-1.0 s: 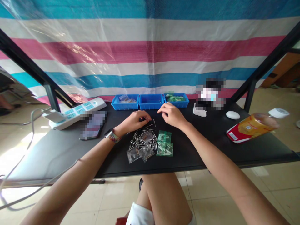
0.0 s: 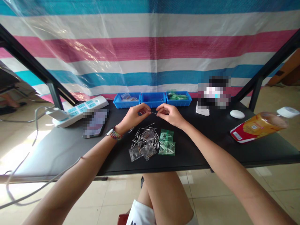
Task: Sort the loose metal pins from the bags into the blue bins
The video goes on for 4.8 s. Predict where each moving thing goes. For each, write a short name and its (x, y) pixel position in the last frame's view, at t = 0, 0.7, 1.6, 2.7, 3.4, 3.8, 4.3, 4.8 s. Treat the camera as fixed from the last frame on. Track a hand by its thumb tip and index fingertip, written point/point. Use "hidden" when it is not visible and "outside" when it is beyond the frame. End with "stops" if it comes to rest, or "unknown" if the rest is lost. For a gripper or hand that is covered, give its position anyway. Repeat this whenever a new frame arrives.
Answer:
metal pin: (154, 113) (154, 111) (153, 98) hidden hidden hidden hidden hidden
metal pin: (151, 124) (151, 124) (151, 124) (153, 112) (153, 111) (153, 112) hidden hidden
left hand: (151, 114)/(150, 113) (151, 112)/(150, 114) (145, 105)/(147, 112) (150, 113)/(149, 114) (150, 111)/(149, 115) (149, 110)/(147, 117) (143, 105)/(144, 112) (141, 103)/(142, 110)
right hand: (156, 115)/(156, 112) (155, 110)/(158, 112) (160, 103)/(161, 99) (155, 113)/(158, 112) (155, 110)/(157, 112) (154, 113)/(158, 112) (151, 116)/(149, 117) (135, 126)/(132, 129)

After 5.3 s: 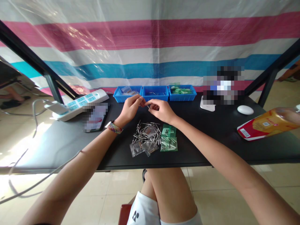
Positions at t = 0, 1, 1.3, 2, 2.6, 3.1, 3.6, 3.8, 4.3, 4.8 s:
metal pin: (147, 106) (150, 103) (151, 102) (154, 91) hidden hidden hidden hidden hidden hidden
metal pin: hidden hidden hidden hidden (150, 123) (149, 108) (151, 103) stops
left hand: (144, 97)/(145, 105) (147, 100)/(144, 107) (148, 104)/(146, 105) (145, 99)/(145, 104) (145, 101)/(145, 106) (147, 102)/(147, 106) (150, 101)/(147, 108) (150, 100)/(147, 109) (151, 103)/(147, 106) (149, 100)/(148, 109)
right hand: (149, 111)/(146, 108) (153, 102)/(156, 103) (154, 100)/(156, 104) (158, 93)/(159, 92) (155, 124)/(154, 124) (153, 106)/(152, 106) (152, 104)/(155, 103) (152, 103)/(155, 103) (155, 99)/(157, 104) (154, 104)/(156, 103)

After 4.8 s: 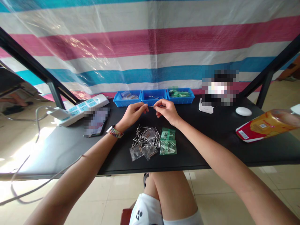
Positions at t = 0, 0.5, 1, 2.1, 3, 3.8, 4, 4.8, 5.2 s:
metal pin: (151, 106) (157, 99) hidden hidden hidden hidden hidden hidden hidden
metal pin: hidden hidden (147, 128) (150, 106) (151, 107) hidden hidden hidden hidden
small green plastic bag: (168, 134) (168, 134) (168, 134) (168, 134) (168, 134) (168, 133) (168, 129) (154, 107) (154, 106)
left hand: (148, 105)/(147, 113) (146, 103)/(146, 112) (145, 103)/(145, 112) (147, 104)/(145, 110) (147, 104)/(146, 111) (145, 104)/(146, 110) (144, 104)/(146, 110) (151, 108)/(148, 112) (147, 107)/(150, 98)
right hand: (153, 108)/(155, 107) (160, 102)/(158, 101) (148, 127)/(149, 128) (152, 106)/(155, 106) (153, 107)/(157, 106) (168, 134)/(169, 129) (169, 128)/(170, 126) (157, 104)/(157, 106) (156, 106)/(160, 110)

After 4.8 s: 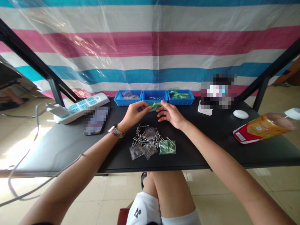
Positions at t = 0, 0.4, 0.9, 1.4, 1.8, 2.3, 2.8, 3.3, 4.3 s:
small green plastic bag: (155, 107) (156, 106) (153, 106) (183, 90) (176, 95) stops
small green plastic bag: (168, 147) (168, 147) (168, 147) (168, 147) (168, 147) (168, 147) (167, 150) (164, 141) (154, 108)
left hand: (152, 108)/(149, 112) (148, 106)/(152, 98) (153, 109)/(146, 114) (151, 106)/(150, 114) (150, 107)/(149, 114) (150, 107)/(149, 115) (150, 109)/(150, 116) (150, 108)/(150, 115) (150, 109)/(152, 105)
right hand: (158, 104)/(157, 107) (157, 106)/(161, 111) (156, 108)/(159, 107) (182, 93)/(180, 92) (176, 101)/(174, 97) (174, 103)/(169, 99) (171, 155)/(168, 148) (171, 138)/(168, 143) (158, 107)/(158, 105)

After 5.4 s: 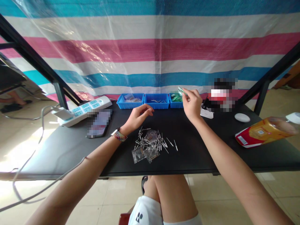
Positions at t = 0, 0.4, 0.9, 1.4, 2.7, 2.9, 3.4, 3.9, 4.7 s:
small green plastic bag: (181, 92) (176, 97) stops
small clear plastic bag: (152, 134) (152, 134) (152, 134) (152, 134) (156, 112) (158, 115) (153, 105) (135, 100) (135, 100)
left hand: (153, 109)/(152, 112) (153, 110)/(153, 114) (154, 111)/(153, 115) (152, 111)/(152, 113) (156, 115)/(157, 107) (156, 115)/(158, 108) (150, 107)/(149, 108) (135, 99)/(131, 98) (134, 102)/(133, 100)
right hand: (182, 95)/(180, 91) (177, 101)/(179, 98) (178, 101)/(181, 95) (158, 127)/(158, 128) (157, 113)/(158, 110) (158, 112)/(160, 110) (161, 111)/(160, 108) (165, 135)/(162, 136) (164, 135)/(162, 137)

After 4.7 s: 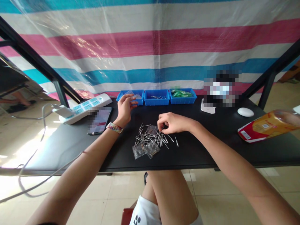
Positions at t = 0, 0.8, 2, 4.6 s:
metal pin: (161, 133) (157, 107) (157, 107) hidden
left hand: (133, 98)/(132, 96) (156, 110)/(154, 110) (155, 107)/(152, 114) (153, 114)/(153, 114)
right hand: (164, 130)/(162, 132) (159, 105)/(161, 109) (158, 109)/(162, 108) outside/(154, 187)

